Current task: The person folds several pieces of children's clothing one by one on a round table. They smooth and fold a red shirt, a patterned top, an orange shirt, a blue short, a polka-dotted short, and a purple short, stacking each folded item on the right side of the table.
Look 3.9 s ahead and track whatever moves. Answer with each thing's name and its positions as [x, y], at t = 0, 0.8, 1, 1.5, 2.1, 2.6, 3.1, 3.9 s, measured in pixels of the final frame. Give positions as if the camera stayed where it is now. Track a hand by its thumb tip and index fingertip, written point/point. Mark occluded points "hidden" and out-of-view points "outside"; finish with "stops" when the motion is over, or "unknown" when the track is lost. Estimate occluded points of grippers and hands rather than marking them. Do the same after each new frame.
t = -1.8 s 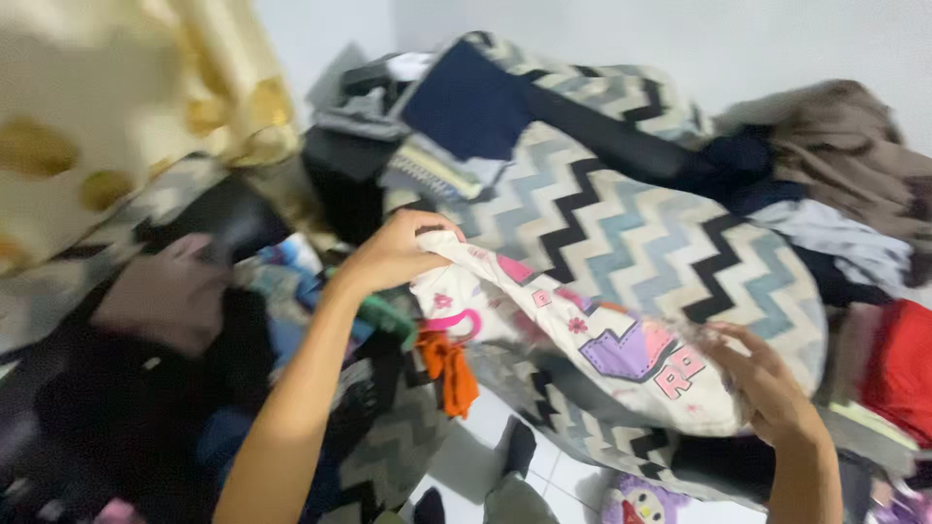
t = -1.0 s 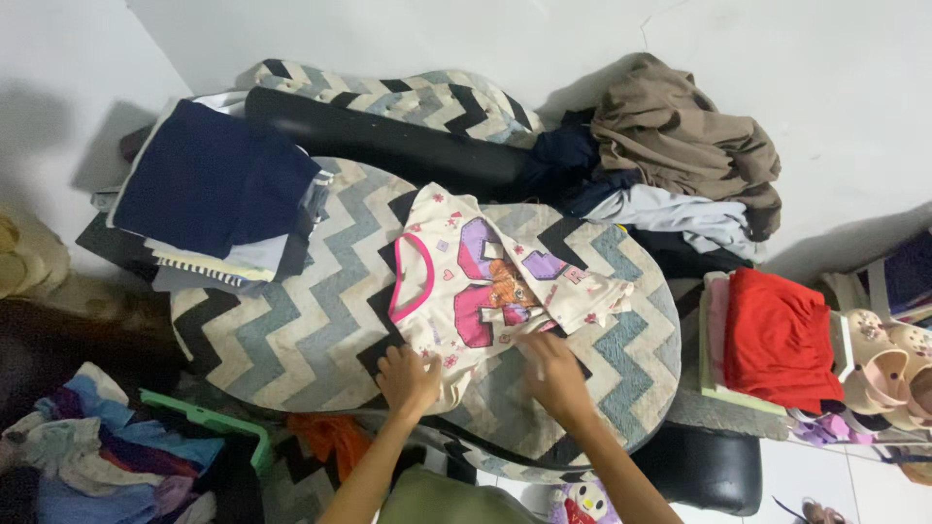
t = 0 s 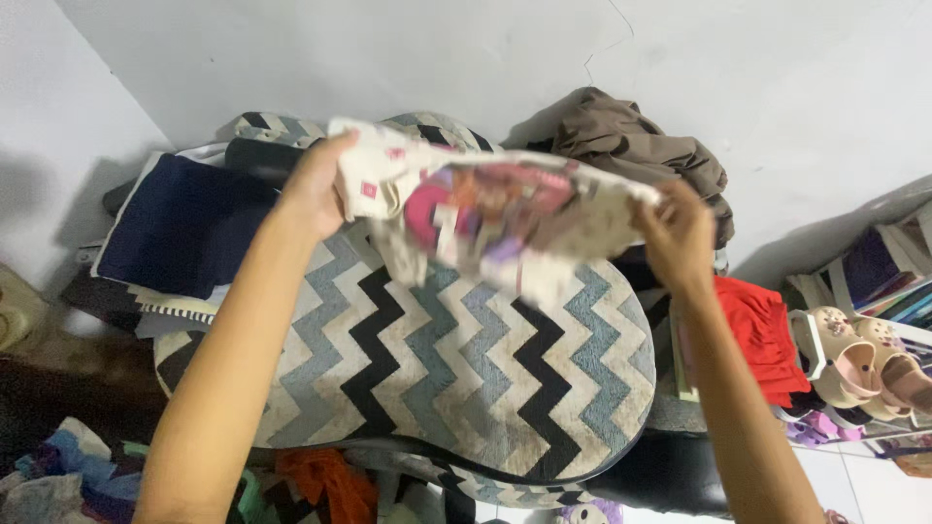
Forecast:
white printed T-shirt with pink collar: [488, 211] [485, 322] [485, 351] [489, 330] [490, 325] [483, 323] stops
left hand: [354, 138]/[373, 142] [373, 398]/[368, 391] [364, 449]/[350, 439] [375, 312]/[366, 310] [367, 359]/[356, 350] [464, 364]/[461, 322] [457, 364]/[469, 326] [360, 328]/[381, 344]
right hand: [637, 203]/[640, 200] [599, 421]/[595, 405] [603, 453]/[604, 441] [602, 361]/[616, 345] [599, 387]/[622, 368] [549, 353]/[560, 326] [544, 341]/[564, 316] [425, 371]/[415, 356]

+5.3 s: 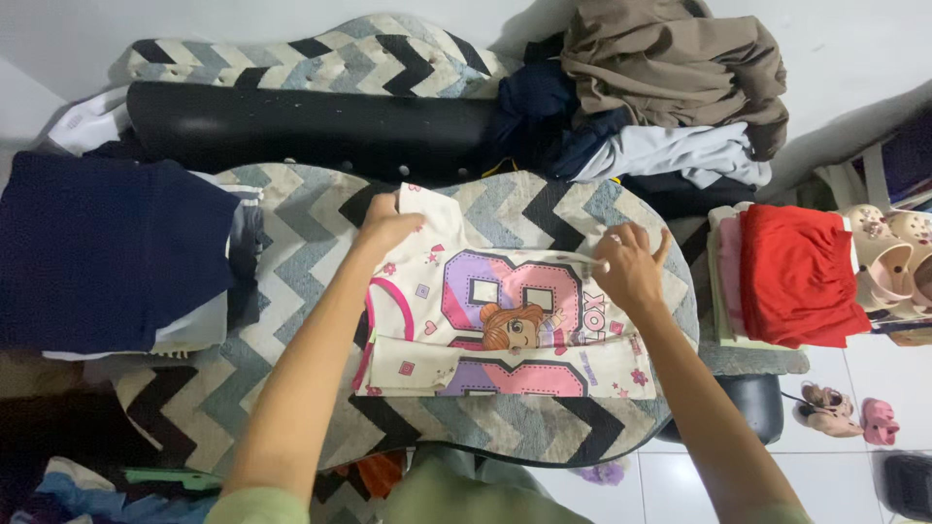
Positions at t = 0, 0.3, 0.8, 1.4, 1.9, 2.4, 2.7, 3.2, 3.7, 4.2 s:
white printed T-shirt with pink collar: [505, 317] [505, 344] [505, 355] [500, 353] [502, 360] [512, 367] [516, 360] [511, 367] [506, 359] [519, 354]
left hand: [424, 219]/[423, 206] [381, 347]/[386, 316] [386, 313]/[370, 299] [454, 322]/[453, 292] [402, 412]/[375, 377] [389, 380]/[384, 371] [384, 341]/[368, 314] [449, 360]/[420, 316] [586, 356]/[541, 304] [513, 339]/[508, 304]
right hand: [598, 268]/[598, 259] [630, 328]/[627, 317] [643, 303]/[646, 299] [528, 329]/[519, 288] [624, 338]/[652, 310] [436, 376]/[441, 354] [448, 353]/[465, 316] [576, 368]/[599, 336] [627, 360]/[643, 364] [647, 345]/[635, 344]

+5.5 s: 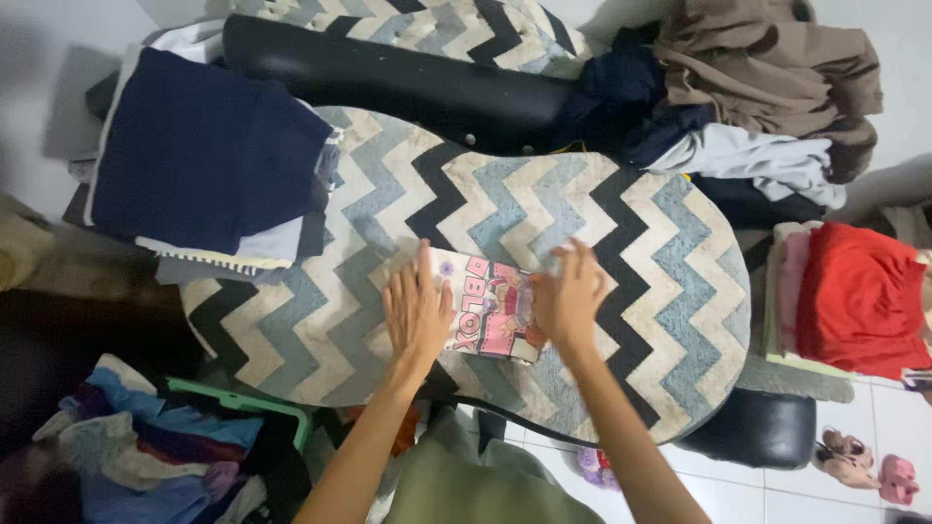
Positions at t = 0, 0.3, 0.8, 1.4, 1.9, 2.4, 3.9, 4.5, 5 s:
white printed T-shirt with pink collar: [484, 306] [478, 306] [476, 304] [560, 285] [550, 314] [546, 313] [887, 303] [873, 298] [899, 320]
left hand: [445, 283]/[421, 244] [448, 292]/[449, 252] [381, 302]/[358, 273] [462, 323]/[448, 286] [546, 303]/[539, 259] [552, 308]/[543, 302] [896, 291]/[868, 242] [848, 289]/[860, 246] [739, 334]/[732, 294]
right hand: [541, 285]/[543, 271] [520, 314]/[525, 280] [529, 309]/[536, 310] [544, 363]/[525, 330] [549, 328]/[553, 283] [573, 351]/[599, 327] outside [924, 315]/outside [762, 357]/[803, 320]

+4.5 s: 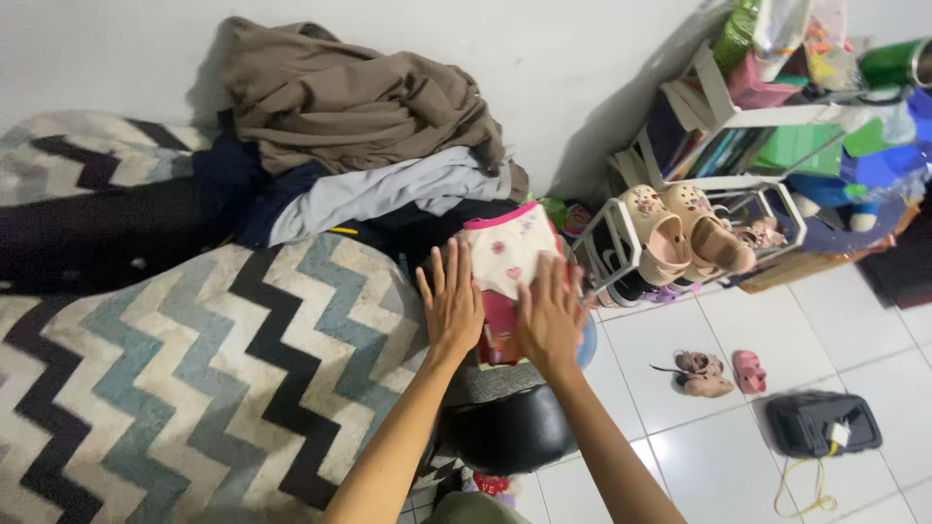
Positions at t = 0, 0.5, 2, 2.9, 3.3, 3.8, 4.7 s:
white printed T-shirt with pink collar: [510, 279] [551, 270] stops
orange Cars T-shirt: outside outside outside [151, 510] [146, 437] [189, 408] [88, 338]
left hand: [474, 284]/[461, 243] [332, 391]/[307, 355] outside outside [76, 462]/outside [44, 474]/[42, 462] outside
right hand: [526, 287]/[548, 256] [360, 404]/[379, 353] outside [291, 406]/[292, 412] [177, 491]/[179, 436] [266, 323]/[281, 316] [201, 350]/[196, 319]

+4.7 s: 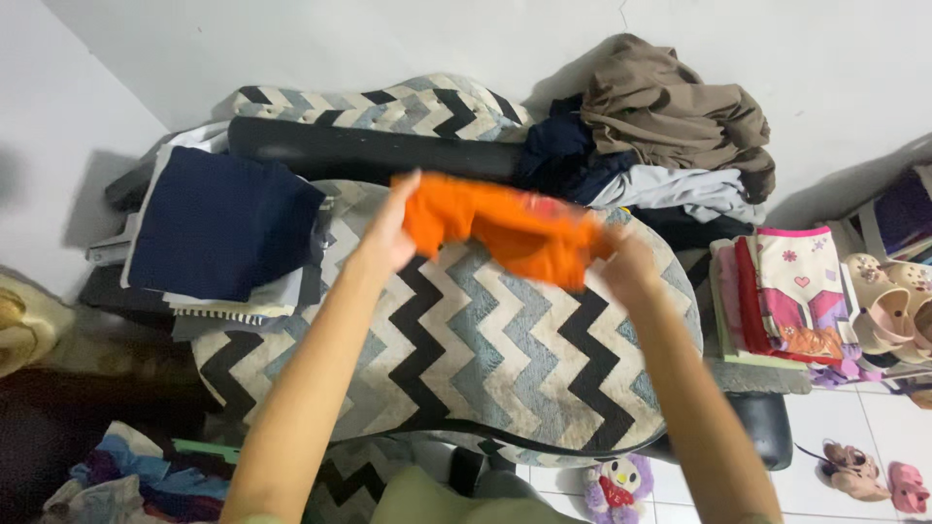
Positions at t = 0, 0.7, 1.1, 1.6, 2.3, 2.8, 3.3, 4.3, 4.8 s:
orange Cars T-shirt: [507, 230] [493, 295] [491, 316] [493, 289] [490, 296] [488, 290] [489, 298] stops
left hand: [416, 175]/[437, 180] [422, 352]/[398, 338] [408, 380]/[382, 361] [414, 302]/[398, 291] [406, 335]/[393, 309] [401, 331]/[391, 295] [393, 346]/[390, 311] [405, 317]/[393, 301] [447, 271]/[427, 239]
right hand: [586, 259]/[585, 237] [590, 362]/[601, 345] [593, 395]/[590, 391] [591, 342]/[599, 343] [576, 354]/[592, 339] [577, 347]/[597, 317] [533, 336]/[543, 311] [497, 343]/[494, 310] [576, 280]/[593, 248]

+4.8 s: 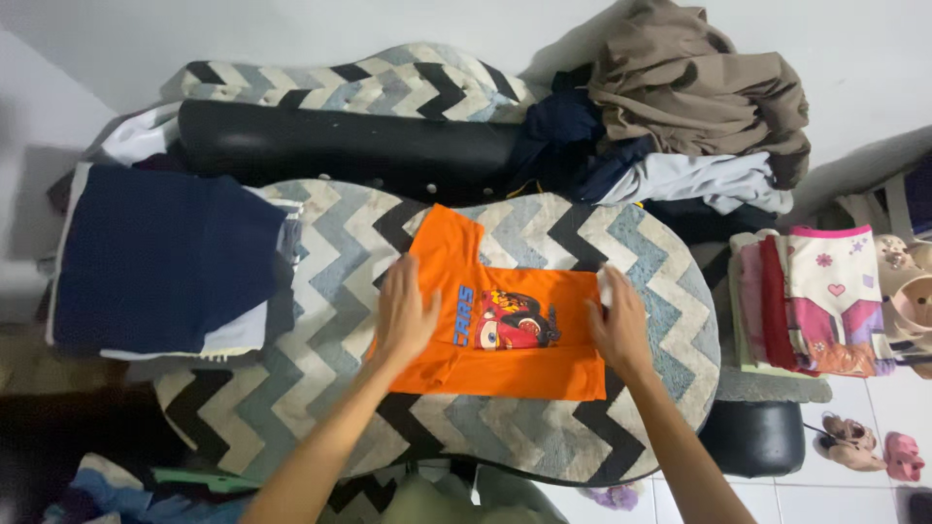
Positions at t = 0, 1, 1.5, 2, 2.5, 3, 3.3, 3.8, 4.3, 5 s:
orange Cars T-shirt: [492, 320] [489, 357] [483, 358] [483, 350] [482, 350] [481, 358] [487, 356] [480, 351] [487, 345] [486, 346]
left hand: [438, 292]/[413, 255] [400, 319]/[386, 307] [374, 290]/[363, 290] [378, 287]/[365, 283] [435, 342]/[434, 305] [389, 417]/[412, 385] [402, 387]/[403, 359] [437, 345]/[416, 310] [537, 339]/[515, 297] [515, 333]/[506, 297]
right hand: [587, 302]/[607, 264] [611, 339]/[611, 327] [575, 323]/[580, 318] [579, 321]/[586, 313] [517, 362]/[520, 323] [475, 408]/[461, 379] [451, 342]/[456, 336] [506, 343]/[525, 323] [580, 360]/[594, 362] [582, 347]/[581, 346]

